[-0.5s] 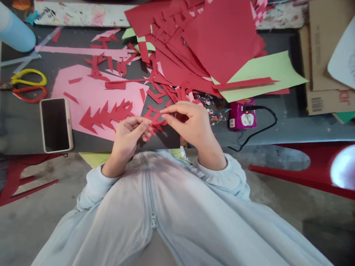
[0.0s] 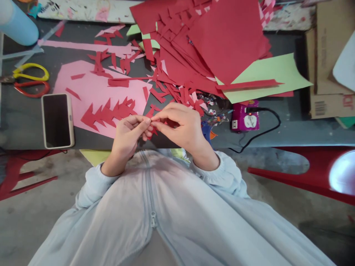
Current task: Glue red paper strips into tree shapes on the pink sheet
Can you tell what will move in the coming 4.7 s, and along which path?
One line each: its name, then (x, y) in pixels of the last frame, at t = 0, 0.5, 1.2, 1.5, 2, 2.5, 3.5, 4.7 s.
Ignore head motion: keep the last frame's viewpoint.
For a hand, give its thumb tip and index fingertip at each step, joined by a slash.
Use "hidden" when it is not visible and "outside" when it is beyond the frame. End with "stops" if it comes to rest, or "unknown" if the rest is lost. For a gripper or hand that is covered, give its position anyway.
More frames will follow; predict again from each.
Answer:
left hand: (156, 119)/(150, 124) (152, 127)/(152, 125) (140, 143)/(150, 138) (138, 144)/(147, 140) (135, 142)/(143, 138) (136, 143)/(144, 139) (137, 145)/(145, 140) (138, 145)/(146, 141)

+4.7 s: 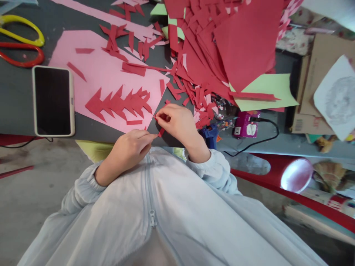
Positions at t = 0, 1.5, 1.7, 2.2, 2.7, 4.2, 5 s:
left hand: (149, 141)/(157, 137) (150, 141)/(156, 137) (151, 133)/(157, 130) (161, 122)/(156, 109) (160, 116)/(162, 112) (145, 124)/(145, 124) (142, 127)/(144, 128)
right hand: (158, 117)/(156, 119) (178, 113)/(169, 111) (186, 111)/(179, 110) (195, 113)/(187, 111) (195, 113)/(187, 112) (163, 117)/(169, 122) (168, 109)/(161, 109)

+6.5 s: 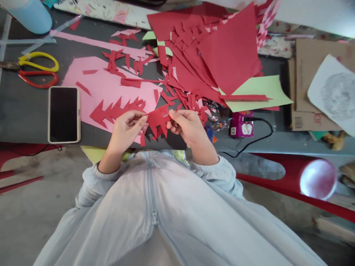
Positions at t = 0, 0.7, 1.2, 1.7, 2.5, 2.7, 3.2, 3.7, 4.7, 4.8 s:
left hand: (150, 117)/(146, 119) (149, 114)/(142, 120) (162, 128)/(150, 133) (146, 113)/(151, 118) (144, 119)/(141, 108) (135, 116)/(134, 113) (130, 118)/(131, 117) (136, 118)/(139, 117) (134, 124)/(135, 122) (134, 124)/(135, 122)
right hand: (166, 109)/(170, 123) (167, 113)/(169, 123) (164, 116)/(167, 123) (167, 118)/(165, 117) (162, 117)/(169, 126) (167, 113)/(172, 121) (182, 113)/(180, 116) (197, 112)/(194, 116) (179, 121)/(177, 123) (177, 124)/(176, 125)

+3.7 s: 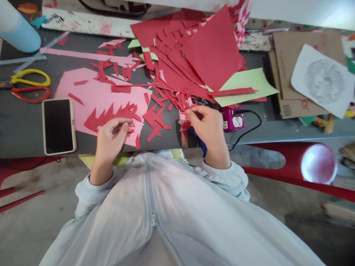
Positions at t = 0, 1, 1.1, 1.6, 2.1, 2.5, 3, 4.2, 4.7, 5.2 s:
thin red paper strip: (167, 128) (167, 128) (168, 128) (166, 127) (171, 118) (173, 118) (172, 122) (177, 118) (172, 122) (174, 121)
small red paper strip piece: (153, 134) (153, 134) (153, 134) (153, 134) (153, 134) (154, 133) (156, 134) (156, 131) (157, 130) (160, 127)
left hand: (129, 123)/(132, 122) (127, 129)/(129, 127) (127, 129)/(129, 127) (128, 131)/(131, 128) (138, 132)/(141, 129) (152, 140)/(147, 139) (151, 139)/(147, 141) (148, 139)/(149, 142) (151, 134)/(152, 137) (153, 128)/(154, 131)
right hand: (187, 112)/(185, 115) (171, 122)/(170, 123) (170, 125)/(170, 126) (169, 128)/(168, 126) (178, 120)/(177, 119) (180, 121)/(178, 119) (178, 124)/(175, 123) (186, 123)/(182, 120) (178, 123)/(177, 121) (184, 119)/(182, 119)

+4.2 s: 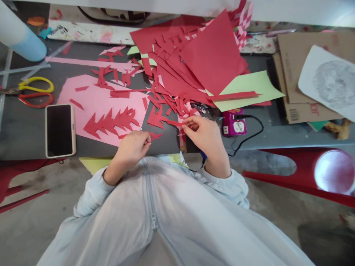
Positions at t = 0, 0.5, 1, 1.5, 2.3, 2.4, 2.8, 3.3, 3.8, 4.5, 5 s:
blue hot glue gun: (190, 142) (190, 142) (190, 142) (190, 142) (190, 142) (190, 142) (190, 142) (190, 142) (190, 142) (190, 142) (199, 138)
short red paper strip: (127, 137) (127, 137) (127, 137) (127, 137) (127, 137) (127, 137) (126, 138) (127, 139) (130, 144) (136, 138) (159, 137)
thin red paper strip: (175, 123) (170, 127) (171, 127) (162, 132) (157, 134) (158, 134) (157, 134) (155, 135) hidden hidden (158, 132)
left hand: (147, 144)/(147, 146) (149, 139)/(150, 141) (151, 133)/(152, 136) (128, 138)/(130, 139) (121, 144)/(120, 139) (122, 143)/(121, 138) (123, 142)/(121, 140) (123, 141)/(122, 142) (132, 145)/(129, 146) (135, 138)/(132, 144) (155, 138)/(147, 142)
right hand: (184, 128)/(181, 125) (176, 128)/(176, 125) (182, 124)/(180, 123) (168, 129)/(168, 133) (158, 137)/(160, 140) (158, 138)/(160, 140) (158, 139)/(159, 139) (153, 140)/(154, 141) (136, 139)/(137, 141) (143, 135)/(146, 139) (199, 137)/(204, 135)

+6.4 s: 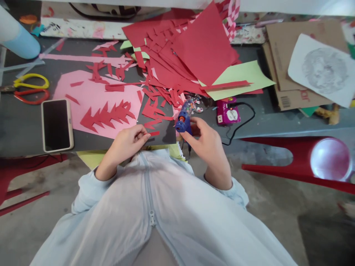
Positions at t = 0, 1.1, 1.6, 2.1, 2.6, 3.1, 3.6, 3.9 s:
blue hot glue gun: (184, 120) (128, 108) (124, 111) stops
left hand: (150, 136)/(144, 141) (128, 132)/(128, 134) stops
right hand: (181, 131)/(185, 122) (145, 115)/(152, 128) (139, 119)/(149, 132) (140, 118)/(150, 132) (140, 118)/(152, 133) (139, 118)/(151, 132) (140, 117)/(151, 132) (142, 116)/(152, 131)

